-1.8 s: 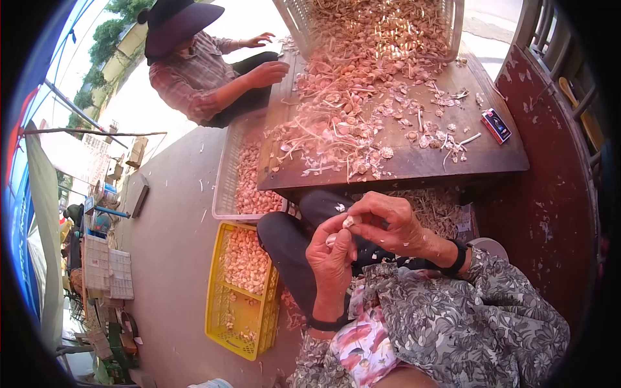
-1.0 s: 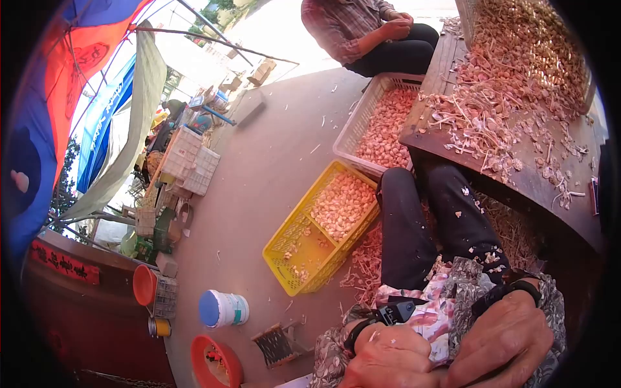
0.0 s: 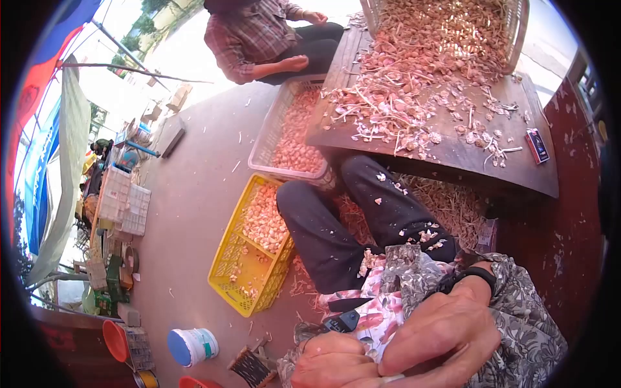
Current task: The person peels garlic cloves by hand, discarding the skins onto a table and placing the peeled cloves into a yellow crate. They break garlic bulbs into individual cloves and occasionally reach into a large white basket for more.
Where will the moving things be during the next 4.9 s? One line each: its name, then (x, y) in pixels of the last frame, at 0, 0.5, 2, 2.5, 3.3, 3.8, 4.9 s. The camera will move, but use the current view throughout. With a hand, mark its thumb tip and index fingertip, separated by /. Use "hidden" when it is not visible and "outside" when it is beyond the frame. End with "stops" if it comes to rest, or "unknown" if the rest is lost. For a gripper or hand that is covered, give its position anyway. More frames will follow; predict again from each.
left hand: outside/(382, 384) (327, 219)/(339, 214) (278, 167)/(286, 158) (288, 212)/(297, 201) (316, 209)/(324, 199) (313, 190)/(334, 181) (285, 156)/(294, 155)
right hand: (402, 375)/(389, 386) (340, 220)/(336, 207) (373, 185)/(349, 186) (383, 369)/(336, 361) (372, 325)/(327, 306) (332, 194)/(328, 186) (405, 94)/(408, 92)

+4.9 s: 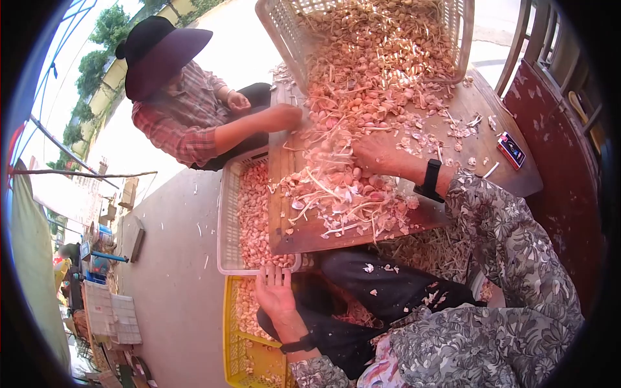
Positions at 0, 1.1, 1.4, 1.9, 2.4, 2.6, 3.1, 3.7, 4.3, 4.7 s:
pale garlic clove: hidden hidden hidden (400, 209) (391, 277) (384, 290) outside (389, 363) (370, 312) (369, 315)
left hand: (256, 274)/(264, 264) (329, 287)/(332, 276) (329, 288)/(333, 277) (342, 291)/(345, 278) (348, 303)/(352, 290) (348, 310)/(351, 296) (348, 336)/(350, 314) (362, 316)/(362, 304) (373, 316)/(372, 305) (372, 315)/(375, 306)
right hand: (364, 161)/(366, 156) (401, 185)/(399, 179) (386, 200)/(386, 186) (411, 196)/(388, 203) (394, 268)/(375, 276) (387, 286)/(370, 284) outside (370, 314)/(360, 308) (377, 314)/(373, 311) (378, 316)/(374, 311)

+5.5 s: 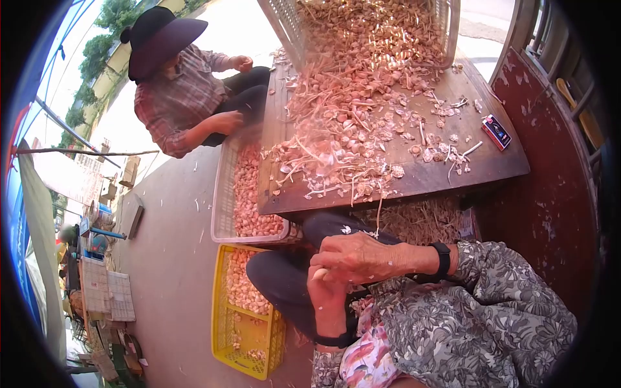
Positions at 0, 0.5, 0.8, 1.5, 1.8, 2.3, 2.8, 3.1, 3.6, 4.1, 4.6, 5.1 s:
left hand: (318, 262)/(326, 252) (226, 230)/(241, 224) (236, 224)/(246, 223) (242, 213)/(251, 206) stops
right hand: (332, 277)/(321, 265) (348, 150)/(350, 143) (347, 146)/(349, 132) (346, 133)/(344, 131) (348, 134)/(349, 131) (358, 129)/(366, 138) (356, 153)/(355, 148) (361, 143)/(367, 141) (365, 102)/(365, 107) (351, 115)/(355, 109) (369, 110)/(374, 118) (349, 130)/(351, 127)

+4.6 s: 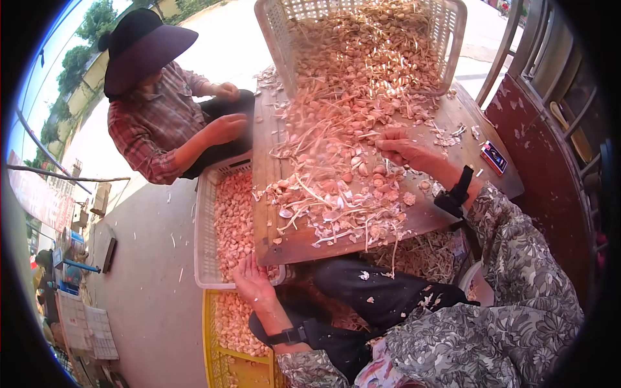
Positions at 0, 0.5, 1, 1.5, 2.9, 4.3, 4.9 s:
garlic piece with stem: hidden hidden (375, 151) (337, 295) (334, 315) hidden hidden
left hand: (234, 266)/(243, 256) (233, 267)/(242, 256) (227, 275)/(233, 264) (344, 304)/(342, 295) (324, 329)/(327, 324) (330, 301)/(332, 298) (331, 300)/(332, 296)
right hand: (381, 146)/(385, 154) (356, 167)/(357, 163) (373, 158)/(384, 165) (348, 297)/(347, 295) (331, 307)/(337, 319) (392, 149)/(392, 147) (371, 179)/(367, 172)

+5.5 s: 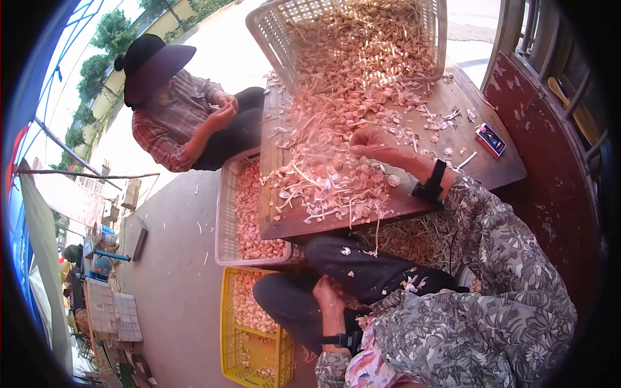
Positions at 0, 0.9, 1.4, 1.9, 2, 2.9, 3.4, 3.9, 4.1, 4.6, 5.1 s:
small garlic bulb piece: (353, 147) hidden hidden hidden hidden (348, 275) (355, 280) (351, 283) (351, 283) hidden hidden
left hand: (327, 276)/(329, 273) (327, 275)/(330, 270) (325, 270)/(326, 267) (313, 285)/(316, 275) (315, 284)/(328, 274) (336, 284)/(351, 264) (352, 282)/(353, 277) (348, 285)/(353, 281) (345, 286)/(352, 283) (331, 295)/(339, 285) (330, 289)/(340, 284)
right hand: (352, 152)/(354, 151) outside (254, 325)/(251, 314) (323, 296)/(313, 292) (332, 289)/(317, 285) (352, 281)/(350, 279) (356, 284)/(360, 283) (353, 289)/(359, 284) (353, 288)/(357, 285) outside unknown

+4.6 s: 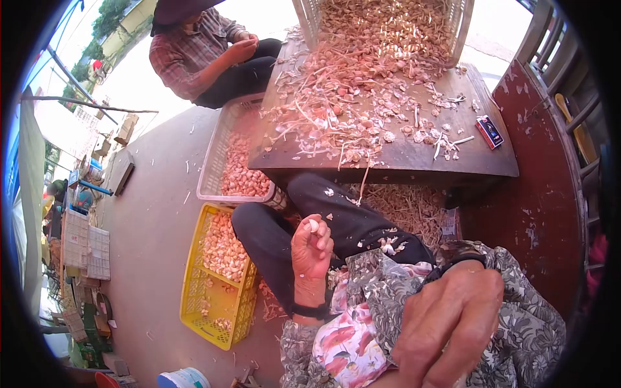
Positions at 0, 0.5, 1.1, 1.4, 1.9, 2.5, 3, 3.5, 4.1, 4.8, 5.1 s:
pinkish garlic clove: (313, 226) hidden hidden hidden (303, 219) (293, 224) hidden hidden hidden hidden hidden
small white garlic clove: hidden hidden hidden hidden hidden hidden hidden hidden hidden (367, 117) (386, 107)
left hand: (308, 226)/(318, 218) (308, 221)/(319, 219) (305, 221)/(314, 221) (301, 223)/(311, 218) (300, 222)/(304, 218) (281, 224)/(288, 216) (283, 224)/(290, 217) (285, 221)/(293, 215) (286, 220)/(293, 216) (293, 219)/(299, 216) (296, 219)/(302, 216)
right hand: (437, 374)/(420, 368) (500, 382)/(504, 376) (504, 368)/(503, 360) (377, 188)/(364, 196) (308, 222)/(307, 215) (276, 204)/(271, 213) (259, 362)/(244, 355) (234, 320)/(226, 326) (222, 152)/(219, 138) (376, 117)/(381, 120) (394, 102)/(392, 103)

